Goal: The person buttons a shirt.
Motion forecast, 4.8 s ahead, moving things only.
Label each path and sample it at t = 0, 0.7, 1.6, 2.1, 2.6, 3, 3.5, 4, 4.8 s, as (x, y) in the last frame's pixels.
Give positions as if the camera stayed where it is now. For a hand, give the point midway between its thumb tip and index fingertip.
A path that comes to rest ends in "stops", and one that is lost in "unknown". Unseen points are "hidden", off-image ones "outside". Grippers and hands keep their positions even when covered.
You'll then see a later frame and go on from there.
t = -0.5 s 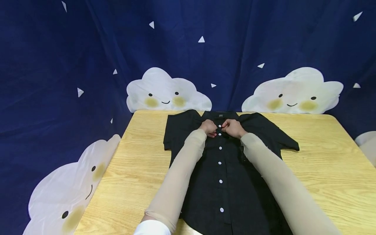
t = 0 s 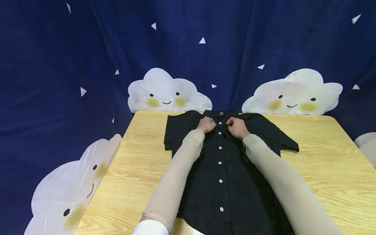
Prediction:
left hand: (215, 126) (219, 133) stops
right hand: (230, 126) (227, 129) (228, 135) (227, 134) (225, 132) (224, 133) stops

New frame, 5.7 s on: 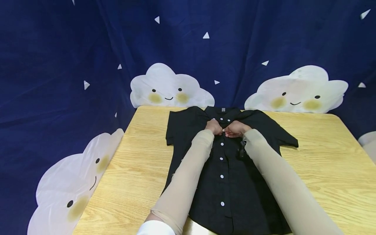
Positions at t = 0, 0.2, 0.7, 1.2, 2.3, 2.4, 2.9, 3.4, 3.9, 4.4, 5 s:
left hand: (222, 132) (222, 133) (221, 133) (218, 138) (222, 145) (222, 145) (223, 146) (223, 145) (223, 145) (222, 144) (225, 146)
right hand: (226, 131) (226, 131) (227, 133) (229, 138) (227, 147) (225, 146) (227, 146) (229, 146) (231, 143) (230, 146) (228, 146)

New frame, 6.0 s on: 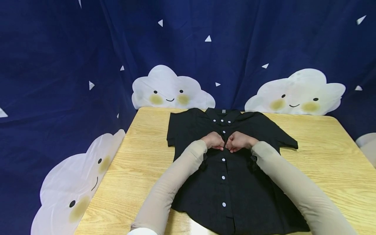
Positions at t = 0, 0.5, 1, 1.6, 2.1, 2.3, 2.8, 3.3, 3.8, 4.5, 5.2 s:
left hand: (225, 145) (227, 143) (226, 144) (224, 145) (224, 145) (223, 145) (221, 148) (218, 159) (219, 161) (224, 163) (226, 164)
right hand: (229, 148) (228, 148) (229, 148) (229, 147) (229, 147) (229, 147) (229, 148) (232, 154) (235, 153) (233, 165) (234, 165)

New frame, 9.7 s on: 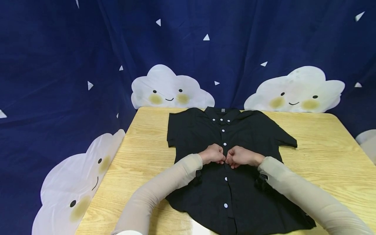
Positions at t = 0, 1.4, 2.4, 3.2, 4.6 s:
left hand: (224, 158) (224, 161) (222, 163) (219, 176) (228, 183)
right hand: (230, 162) (231, 163) (232, 169) (232, 179) (237, 181)

